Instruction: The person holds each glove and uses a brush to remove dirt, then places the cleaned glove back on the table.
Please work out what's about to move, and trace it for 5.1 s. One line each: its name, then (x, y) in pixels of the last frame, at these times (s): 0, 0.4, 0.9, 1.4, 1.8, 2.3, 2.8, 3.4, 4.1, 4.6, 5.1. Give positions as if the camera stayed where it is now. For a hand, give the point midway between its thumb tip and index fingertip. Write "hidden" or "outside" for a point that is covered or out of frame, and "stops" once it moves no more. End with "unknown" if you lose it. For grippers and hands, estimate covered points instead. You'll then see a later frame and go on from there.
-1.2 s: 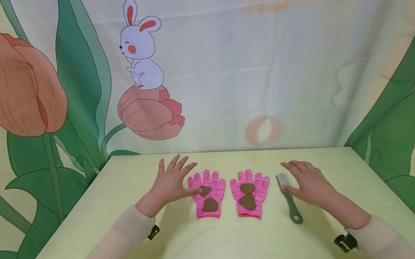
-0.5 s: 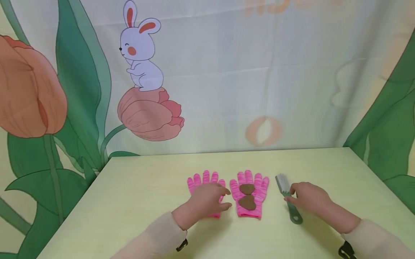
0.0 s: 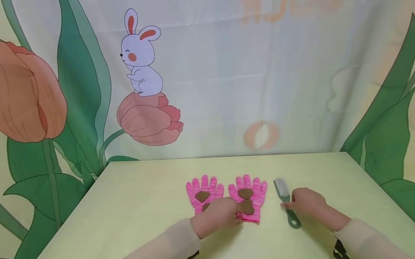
green cleaning brush: (287, 202) (287, 201) (285, 198) (283, 198) (281, 191) (270, 184) (257, 190) (262, 187) stops
left hand: (231, 211) (231, 211) (230, 209) (228, 209) (227, 207) (231, 202) (233, 203) (227, 203) stops
right hand: (276, 198) (276, 199) (275, 196) (274, 196) (268, 187) (260, 182) (250, 188) (254, 185) stops

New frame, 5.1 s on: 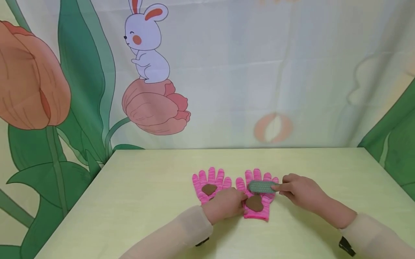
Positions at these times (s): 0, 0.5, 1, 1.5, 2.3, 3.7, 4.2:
green cleaning brush: (272, 187) (275, 178) (269, 185) (272, 187) (272, 183) (269, 189) (269, 184)

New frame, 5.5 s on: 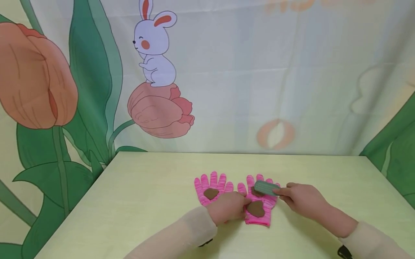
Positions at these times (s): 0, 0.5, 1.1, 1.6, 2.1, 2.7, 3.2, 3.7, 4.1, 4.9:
green cleaning brush: (275, 191) (270, 193) (273, 189) (277, 194) (281, 195) (280, 195) (299, 190) (307, 181) (299, 196) (281, 201)
brown mud patch: (257, 192) (258, 193) (260, 194) (261, 194) (265, 196) (277, 195) (288, 195) (295, 190) stops
left hand: (239, 201) (238, 202) (239, 200) (238, 202) (238, 201) (237, 203) (239, 202) (239, 217) stops
right hand: (264, 187) (260, 190) (263, 186) (267, 190) (272, 193) (270, 192) (286, 188) (291, 182) (287, 194) (272, 197)

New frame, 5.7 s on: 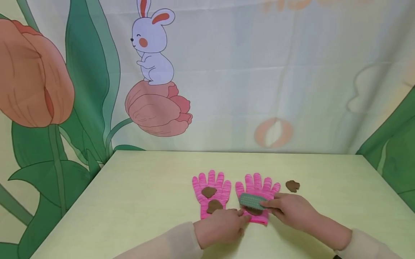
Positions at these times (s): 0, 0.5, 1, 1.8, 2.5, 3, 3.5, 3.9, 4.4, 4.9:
green cleaning brush: (263, 204) (274, 206) (264, 208) (265, 208) (267, 205) (274, 194) (276, 209) (274, 199) (290, 211) (270, 209)
brown mud patch: (254, 210) (254, 210) (254, 210) (254, 210) (256, 208) (257, 205) (258, 211) (258, 209) (263, 207) (261, 212)
right hand: (254, 200) (263, 202) (255, 202) (257, 202) (258, 201) (265, 194) (267, 205) (265, 198) (277, 207) (264, 203)

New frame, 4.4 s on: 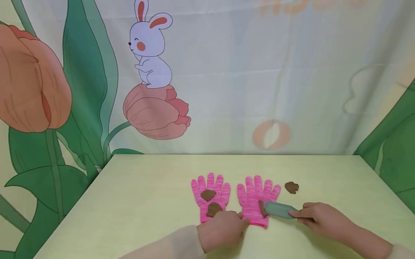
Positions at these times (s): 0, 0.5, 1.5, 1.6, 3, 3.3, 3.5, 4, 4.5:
green cleaning brush: (289, 212) (270, 210) (301, 210) (308, 209) (314, 207) (314, 206) (319, 200) (320, 193) (298, 200)
pink knit glove: (257, 201) (258, 201) (257, 203) (257, 203) (257, 202) (261, 197) (264, 193) (262, 197) (256, 210)
brown mud patch: (263, 209) (261, 214) (282, 212) (283, 209) hidden hidden (314, 203) stops
left hand: (239, 215) (239, 216) (237, 220) (237, 220) (252, 215) unknown
right hand: (277, 208) (263, 205) (290, 207) (297, 206) (302, 205) (301, 204) (305, 198) (307, 193) (286, 197)

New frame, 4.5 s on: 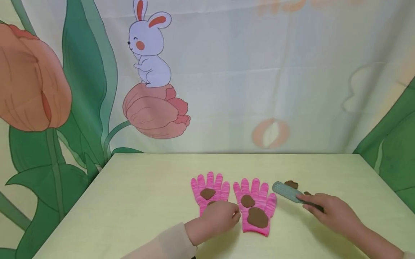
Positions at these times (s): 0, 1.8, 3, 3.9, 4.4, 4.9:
green cleaning brush: (297, 196) (263, 196) (261, 197) (266, 196) (257, 197) (276, 189)
right hand: (285, 194) (255, 192) (256, 191) (260, 190) (253, 189) (266, 184)

